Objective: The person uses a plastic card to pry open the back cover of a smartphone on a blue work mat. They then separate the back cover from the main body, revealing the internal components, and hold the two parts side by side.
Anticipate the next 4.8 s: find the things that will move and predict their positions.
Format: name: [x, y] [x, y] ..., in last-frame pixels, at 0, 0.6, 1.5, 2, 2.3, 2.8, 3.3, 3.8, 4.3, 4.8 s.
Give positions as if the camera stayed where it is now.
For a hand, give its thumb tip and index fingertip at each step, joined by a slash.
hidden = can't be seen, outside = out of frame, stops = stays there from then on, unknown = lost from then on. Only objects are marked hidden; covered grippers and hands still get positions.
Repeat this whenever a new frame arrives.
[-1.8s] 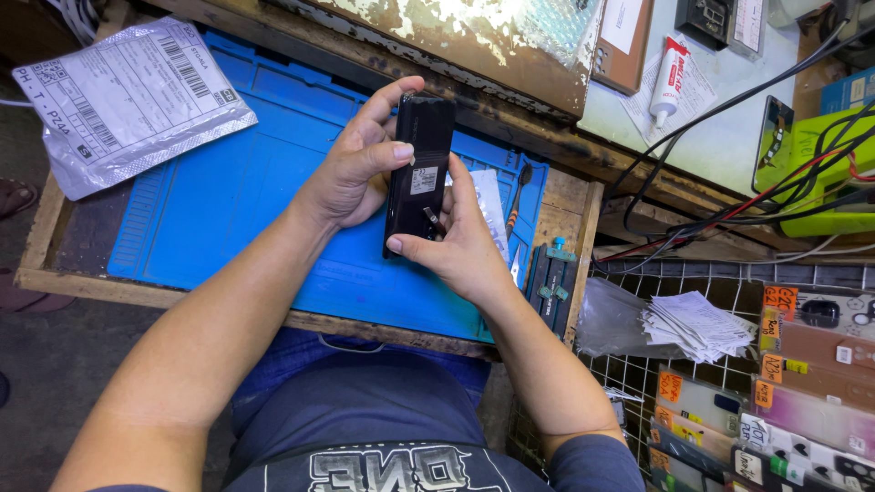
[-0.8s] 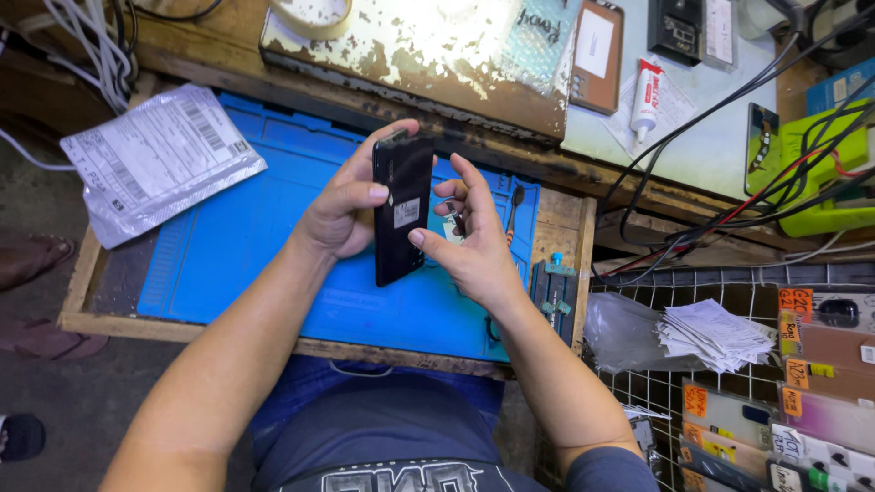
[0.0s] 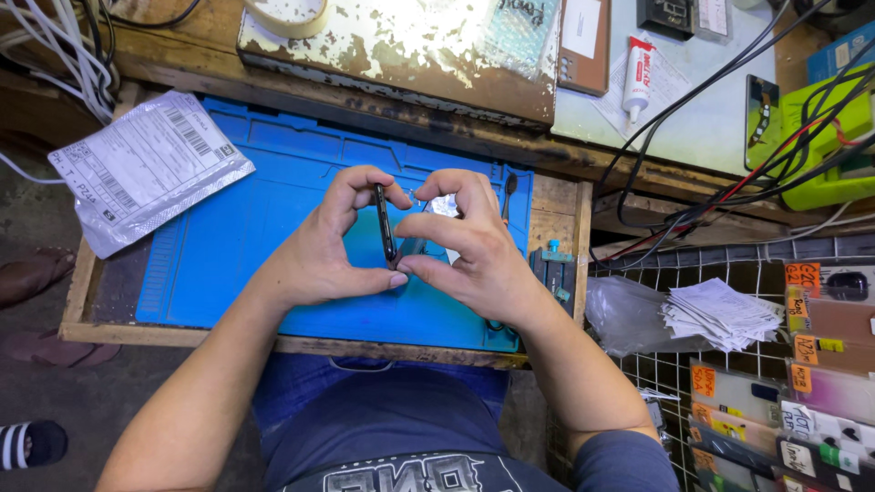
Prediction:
black smartphone body: [384, 224] [376, 242] [387, 247] [408, 262] [431, 262] [424, 265] [417, 259] [414, 248] [409, 236] [399, 245]
black phone back cover: [388, 224] [382, 242] [391, 247] [420, 262] [449, 265] [467, 278] [467, 272] [465, 265] [465, 249] [464, 253]
thin dark pry tool: [444, 223] [441, 240] [417, 228] hidden hidden hidden hidden hidden hidden hidden
left hand: [400, 285]/[392, 183] [395, 296]/[384, 197] [393, 299]/[395, 200] [408, 304]/[410, 246] [436, 330]/[446, 338] [393, 307]/[418, 296] [387, 330]/[403, 237] [398, 309]/[400, 233] [395, 297]/[381, 213] [394, 284]/[381, 216]
right hand: [407, 271]/[402, 236] [402, 290]/[403, 271] [398, 302]/[406, 288] [492, 220]/[486, 199] [481, 255]/[439, 239] [484, 262]/[450, 243] [481, 254]/[448, 238] [478, 249]/[449, 239] [458, 258]/[449, 235] [459, 260]/[449, 239]

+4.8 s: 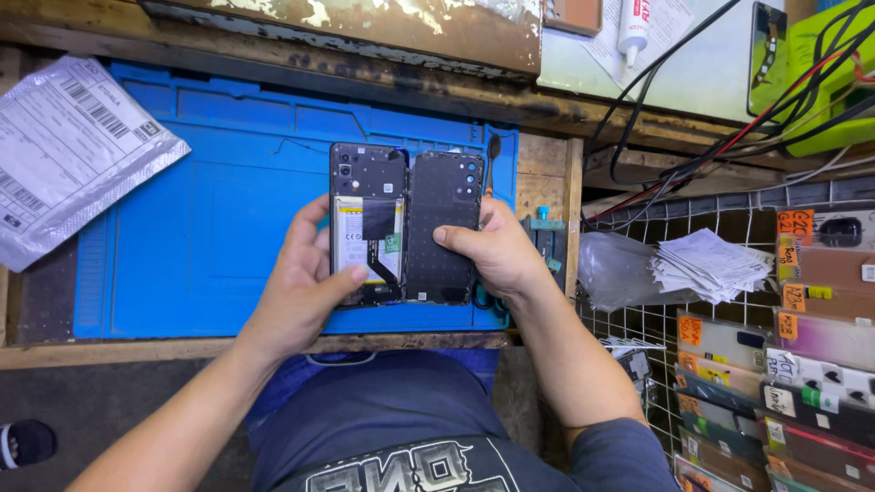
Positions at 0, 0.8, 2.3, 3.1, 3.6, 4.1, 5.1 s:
black smartphone body: [368, 224] [355, 212] [359, 218] [353, 222] [354, 227] [347, 237] [294, 226]
black phone back cover: [443, 227] [431, 210] [432, 215] [424, 217] [422, 223] [426, 222] [445, 242]
thin dark pry tool: hidden [444, 290] [438, 301] [439, 304] [444, 307] [466, 307] hidden
left hand: [366, 269]/[345, 192] [364, 233]/[352, 195] [362, 238]/[360, 201] [357, 243]/[353, 206] [360, 248]/[354, 210] [349, 258]/[349, 215] [293, 250]/[293, 207]
right hand: [438, 234]/[425, 212] [417, 264]/[413, 244] [423, 269]/[413, 242] [421, 270]/[408, 247] [424, 276]/[410, 257] [441, 274]/[428, 252] [476, 295]/[461, 278]

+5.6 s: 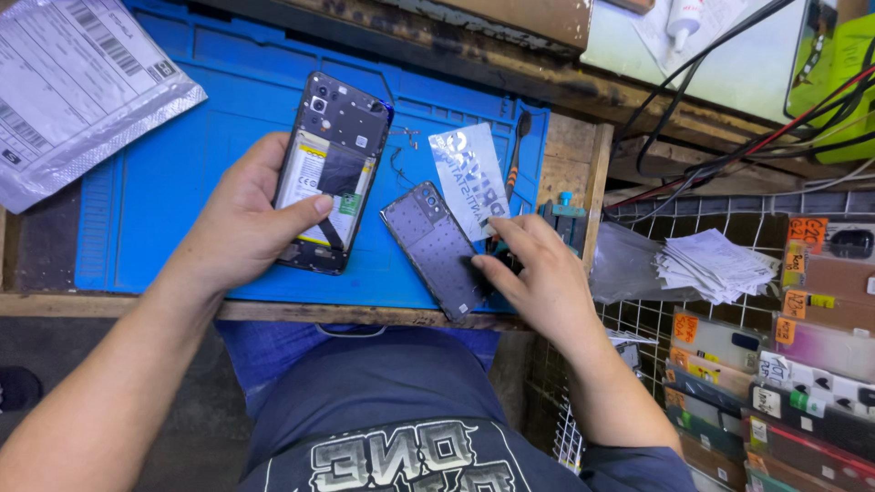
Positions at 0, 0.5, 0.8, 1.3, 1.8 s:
black smartphone body: [331, 174] [346, 164] [345, 167] [353, 179] [362, 191]
left hand: [331, 203]/[328, 155] [355, 193]/[342, 143] [355, 195]/[342, 148] [358, 210]/[347, 157] [360, 220]/[355, 166]
right hand: [483, 261]/[494, 224] [400, 226]/[393, 212] [394, 231]/[389, 216] [421, 147]/[424, 124] [402, 124]/[405, 116]

